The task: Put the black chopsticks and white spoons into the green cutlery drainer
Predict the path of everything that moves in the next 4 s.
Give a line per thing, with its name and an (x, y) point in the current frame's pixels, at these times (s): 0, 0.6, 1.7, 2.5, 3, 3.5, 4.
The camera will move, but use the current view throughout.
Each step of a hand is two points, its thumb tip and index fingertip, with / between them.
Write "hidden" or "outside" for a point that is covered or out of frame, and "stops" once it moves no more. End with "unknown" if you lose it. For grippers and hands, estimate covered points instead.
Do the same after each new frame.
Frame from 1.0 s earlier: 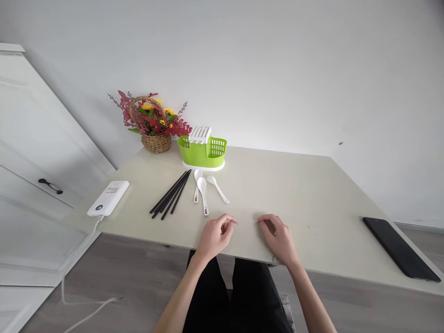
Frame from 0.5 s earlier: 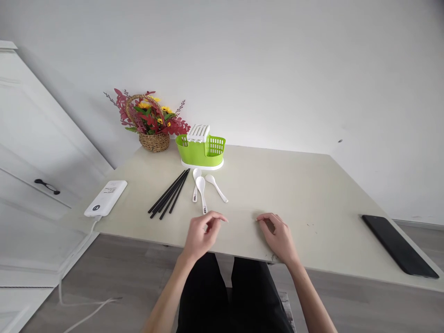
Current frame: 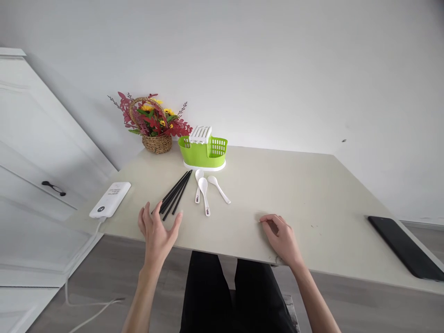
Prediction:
left hand: (180, 214)/(163, 202) (185, 214)/(163, 201) (172, 211)/(164, 202) (171, 212)/(167, 204) (170, 213)/(167, 205) (172, 213)/(168, 206) (174, 210)/(170, 204)

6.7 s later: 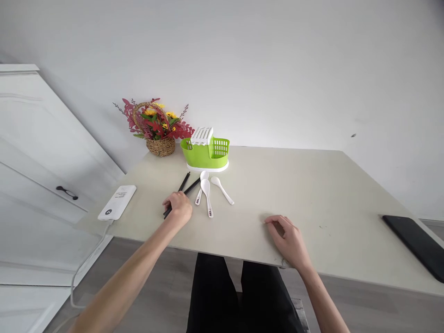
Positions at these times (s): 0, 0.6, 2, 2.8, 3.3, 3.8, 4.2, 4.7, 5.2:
bunch of black chopsticks: (182, 193) (180, 195) (189, 185) (248, 201) (250, 207) (251, 209) (251, 213) stops
left hand: (187, 212)/(180, 205) (177, 211)/(174, 196) (180, 211)/(182, 197) (235, 221)/(241, 209) (237, 227)/(243, 212) (238, 234)/(245, 215) (249, 213)/(241, 200) (235, 202)/(233, 193) (232, 208)/(231, 199)

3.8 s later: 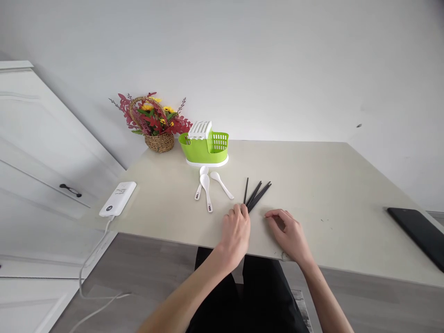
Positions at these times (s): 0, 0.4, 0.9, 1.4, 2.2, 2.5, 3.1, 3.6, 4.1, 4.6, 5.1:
left hand: (238, 228)/(245, 210) (248, 208)/(239, 194) (234, 196)/(232, 187) (232, 202)/(230, 194) (214, 200)/(212, 190) (207, 198)/(202, 184) (203, 193)/(197, 185) (204, 194)/(198, 189) (205, 194)/(201, 190) (206, 193)/(200, 197) (206, 194)/(201, 198)

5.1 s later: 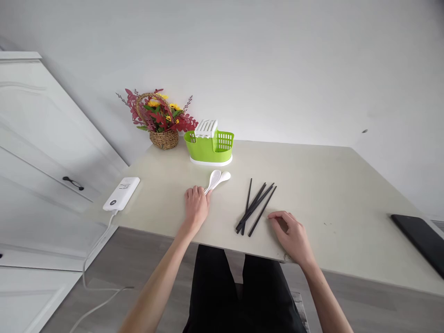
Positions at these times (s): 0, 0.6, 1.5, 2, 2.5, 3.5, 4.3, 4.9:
bunch of white spoons: (214, 182) (228, 182) (296, 201) (296, 202) (295, 203) (291, 207) (287, 212) (287, 212)
green cutlery drainer: (210, 145) (210, 145) (210, 145) (210, 145) (210, 145) (210, 145) (212, 144) (270, 151)
left hand: (210, 192)/(204, 196) (224, 192)/(221, 200) (287, 211)/(280, 215) (288, 211)/(278, 214) (285, 209)/(277, 215) (290, 216)/(279, 210) (218, 130)/(212, 122) (307, 139)/(292, 132)
right hand: (273, 219)/(269, 219) (275, 218)/(269, 219) (297, 209)/(307, 204) (295, 207)/(296, 205) (291, 206)/(289, 204) (295, 211)/(292, 211) (300, 209)/(293, 212) (301, 208)/(294, 212)

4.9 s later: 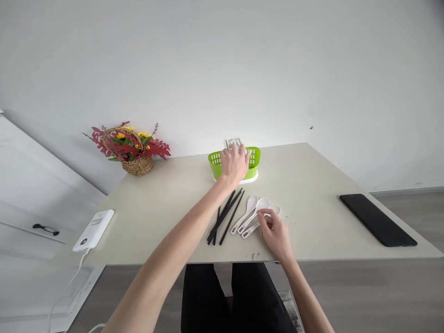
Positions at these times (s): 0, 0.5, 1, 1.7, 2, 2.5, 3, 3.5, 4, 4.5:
left hand: (253, 151)/(243, 146) (228, 154)/(230, 144) (192, 181)/(194, 178) (206, 191)/(209, 190) (218, 202)/(222, 197) (225, 205)/(225, 203) (223, 218)/(224, 210) (224, 222)/(225, 210) (222, 220)/(226, 210) (220, 218)/(225, 210)
right hand: (259, 213)/(258, 217) (259, 215)/(261, 224) (255, 219)/(270, 234) (256, 219)/(269, 236) (257, 218)/(269, 236) (258, 216)/(268, 235) stops

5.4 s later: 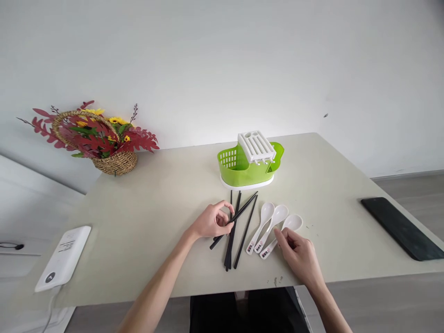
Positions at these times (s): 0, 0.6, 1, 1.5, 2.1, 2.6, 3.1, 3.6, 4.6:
pair of black chopsticks: (233, 220) (230, 216) (234, 212) (247, 237) (259, 267) (258, 263) (279, 287) (323, 249) (258, 96)
left hand: (234, 228)/(233, 216) (231, 222)/(230, 218) (227, 221)/(230, 220) (225, 244)/(231, 244) (228, 265)/(237, 268) (223, 259)/(233, 266) (211, 231)/(231, 221) (177, 210)/(171, 202) (173, 194)/(163, 185)
right hand: (276, 231)/(289, 250) (275, 230)/(289, 249) (275, 230)/(290, 248) (276, 240)/(270, 235) (291, 266)/(270, 239) (263, 265)/(261, 290) (275, 327)/(261, 295) (321, 284)/(287, 255) (231, 89)/(236, 117)

